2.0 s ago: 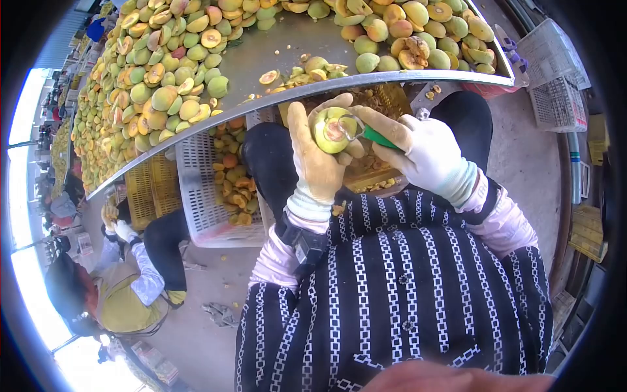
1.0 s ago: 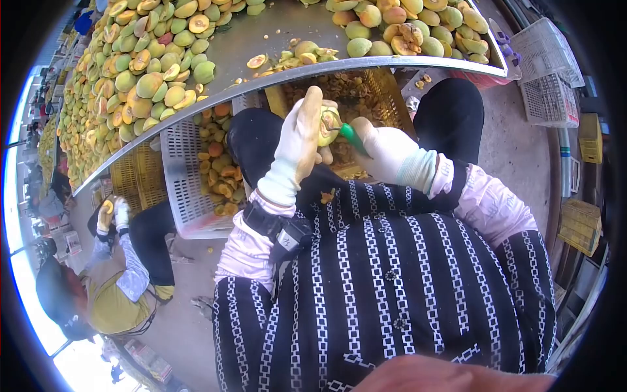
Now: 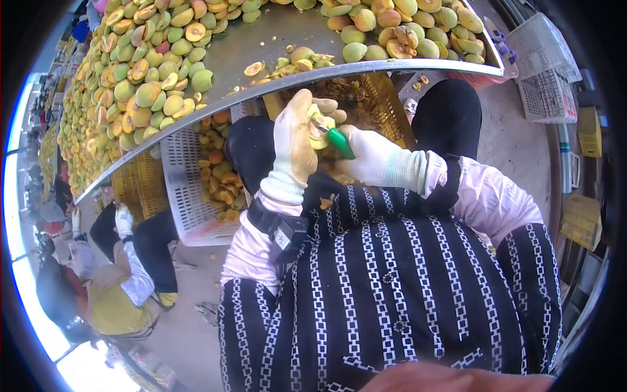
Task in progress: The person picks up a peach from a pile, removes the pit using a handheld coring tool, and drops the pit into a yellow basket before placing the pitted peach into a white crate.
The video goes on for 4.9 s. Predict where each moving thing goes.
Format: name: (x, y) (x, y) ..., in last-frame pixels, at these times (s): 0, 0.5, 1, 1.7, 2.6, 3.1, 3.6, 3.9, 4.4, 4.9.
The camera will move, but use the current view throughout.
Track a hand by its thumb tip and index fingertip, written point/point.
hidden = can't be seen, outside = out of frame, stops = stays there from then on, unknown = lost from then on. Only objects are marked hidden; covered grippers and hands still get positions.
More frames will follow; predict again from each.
green-handled coring tool: (339, 141) (345, 136) (337, 138) (339, 153) (349, 131) (365, 103) (386, 130) (389, 121) (378, 127) (369, 137)
green peach half: (319, 129) (321, 128) (317, 117) (323, 127) (307, 116) (330, 129) (335, 125) (316, 121) (210, 170) hidden
peach pit: (320, 127) (323, 128) hidden hidden (333, 111) (351, 95) hidden hidden hidden hidden
left hand: (298, 92)/(322, 100) (305, 96)/(328, 103) (299, 94)/(315, 93) (314, 106)/(325, 109) (280, 99)/(302, 91) (313, 107)/(328, 108) (333, 109)/(338, 98) (294, 114)/(317, 92) (173, 158)/(154, 155) outside/(265, 8)
right hand: (339, 163)/(339, 150) (348, 159)/(348, 146) (337, 170)/(350, 172) (340, 178)/(342, 181) (339, 150)/(353, 162) (365, 120)/(373, 106) (374, 122)/(365, 136) (383, 118)/(371, 127) (376, 135)/(377, 139) (368, 146)/(370, 150)

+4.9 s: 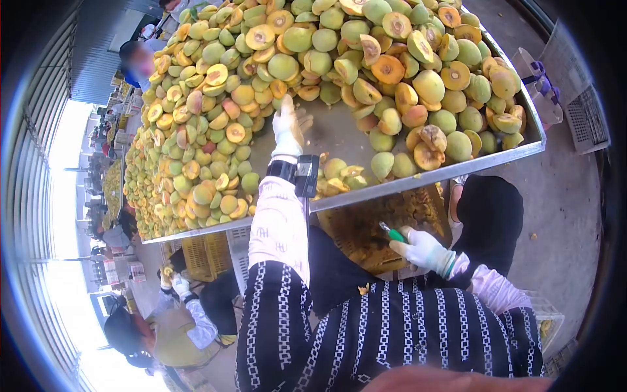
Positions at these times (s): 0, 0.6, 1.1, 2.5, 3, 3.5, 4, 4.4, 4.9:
green-handled coring tool: (395, 235) (390, 241) (354, 286) (365, 292) (404, 236) (393, 251) (417, 226) (417, 220) (416, 214)
small yellow peach half: hidden (287, 181) (333, 276) (342, 275) (352, 237) (349, 258) (256, 263) hidden hidden
peach pit: hidden (287, 180) (336, 277) (344, 278) (377, 225) hidden hidden hidden hidden
left hand: (289, 99)/(292, 108) (262, 180)/(284, 163) (296, 265)/(335, 247) (327, 271)/(351, 250) (336, 230)/(352, 212) (350, 257)/(345, 237) (249, 258)/(228, 247) (309, 78)/(283, 69) (290, 100)/(299, 86)
right hand: (392, 247)/(397, 244) (391, 252)/(383, 229) (378, 293)/(344, 281) (375, 296)/(354, 284) (407, 247)/(396, 223) (400, 262)/(374, 250) (423, 234)/(403, 218) (423, 225)/(407, 207) (424, 222)/(408, 203)

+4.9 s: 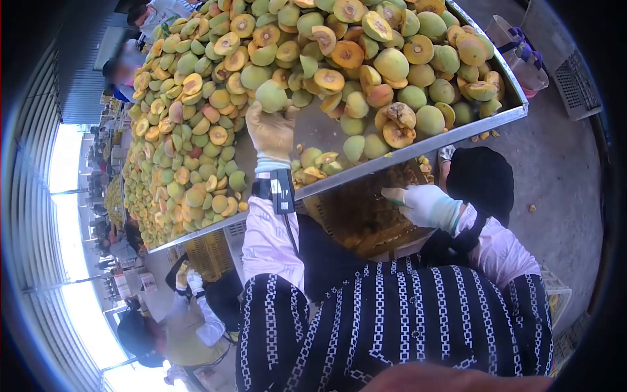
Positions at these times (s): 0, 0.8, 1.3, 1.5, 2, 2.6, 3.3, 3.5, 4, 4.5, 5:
green-handled coring tool: (396, 201) (330, 277) (344, 269) (347, 270) (357, 230) (342, 218) (344, 241) (346, 242) (344, 242) (347, 241) (342, 236)
large yellow peach half: (271, 96) (308, 253) (316, 261) (320, 259) (304, 233) (311, 249) (313, 250) (315, 253) (311, 250) (322, 236) (324, 228)
left hand: (258, 104)/(266, 88) (279, 244)/(304, 224) (281, 251)/(317, 236) (290, 243)/(322, 235) (284, 229)/(302, 215) (288, 252)/(301, 224) (281, 246)/(304, 225) (284, 249)/(305, 226) (279, 242)/(304, 224) (298, 226)/(316, 212) (302, 214)/(319, 204)
right hand: (404, 208)/(387, 191) (346, 285)/(318, 275) (356, 280)/(319, 268) (356, 280)/(322, 266) (340, 249)/(341, 218) (331, 246)/(333, 207) (357, 252)/(354, 239) (360, 254)/(358, 242) (356, 258)/(353, 236) (350, 265)/(347, 244) (345, 263)/(343, 241)

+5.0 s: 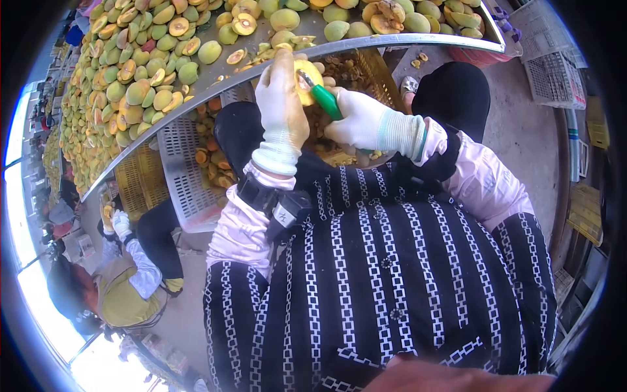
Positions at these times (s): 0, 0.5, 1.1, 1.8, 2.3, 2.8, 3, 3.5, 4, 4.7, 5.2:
green-handled coring tool: (325, 101) (327, 103) (319, 106) (332, 106) (355, 69) (330, 79) (325, 88) (317, 89) (307, 99) (306, 121) (325, 120)
large yellow peach half: (307, 82) (309, 88) (291, 97) (300, 95) (318, 87) (268, 89) (282, 85) (287, 88) (270, 87) (284, 100) (300, 103)
left hand: (286, 52)/(303, 57) (311, 84)/(305, 66) (252, 67)/(296, 56) (256, 83)/(271, 58) (291, 84)/(292, 47) (225, 84)/(269, 52) (234, 78)/(281, 52) (237, 84)/(284, 60) (267, 86)/(252, 60) (253, 87)/(267, 64) (270, 80)/(294, 74)
right hand: (329, 134)/(323, 113) (328, 137)/(325, 118) (323, 131)/(322, 126) (326, 115)/(331, 97) (328, 78)/(316, 57) (328, 95)/(322, 59) (337, 100)/(325, 69) (338, 103)/(334, 84) (316, 118)/(313, 89) (313, 148)/(315, 137) (324, 150)/(341, 159)

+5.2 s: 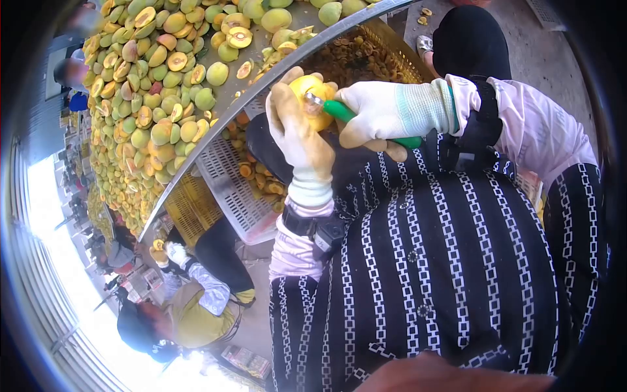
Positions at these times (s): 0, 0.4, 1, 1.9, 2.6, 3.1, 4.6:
green-handled coring tool: (341, 112) (342, 112) (341, 90) (355, 69) (354, 61) (351, 52) (354, 110)
large yellow peach half: (312, 101) (311, 98) (314, 72) (320, 86) (304, 80) (288, 102) (313, 122)
left hand: (272, 89)/(297, 73) (274, 91)/(292, 70) (276, 59)/(306, 48) (293, 84)/(302, 73) (288, 91)/(293, 66) (289, 102)/(289, 82) (310, 121)/(296, 97)
right hand: (349, 143)/(370, 148) (348, 141)/(364, 148) (343, 120)/(358, 122) (357, 80)/(363, 68) (343, 86)/(343, 71) (345, 71)/(336, 53) (352, 124)/(327, 85)

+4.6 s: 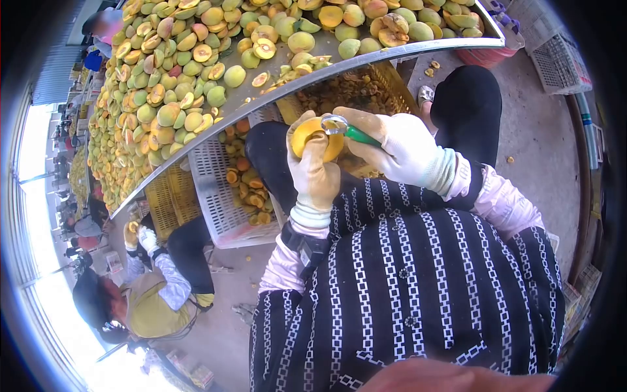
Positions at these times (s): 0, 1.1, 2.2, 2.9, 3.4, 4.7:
green-handled coring tool: (358, 135) (388, 107) (338, 126) (335, 158) (326, 144) (339, 140)
yellow peach half: hidden hidden (299, 109) (293, 128) (290, 126) (309, 130)
left hand: (316, 137)/(308, 115) (285, 18)/(271, 20) (270, 94)/(290, 74) (241, 119)/(293, 89) (265, 112)/(282, 90) (283, 118)/(302, 101)
right hand: (353, 148)/(340, 109) (398, 115)/(391, 107) (354, 145)/(318, 106) (335, 174)/(304, 132) (343, 160)/(305, 118) (338, 159)/(344, 140)

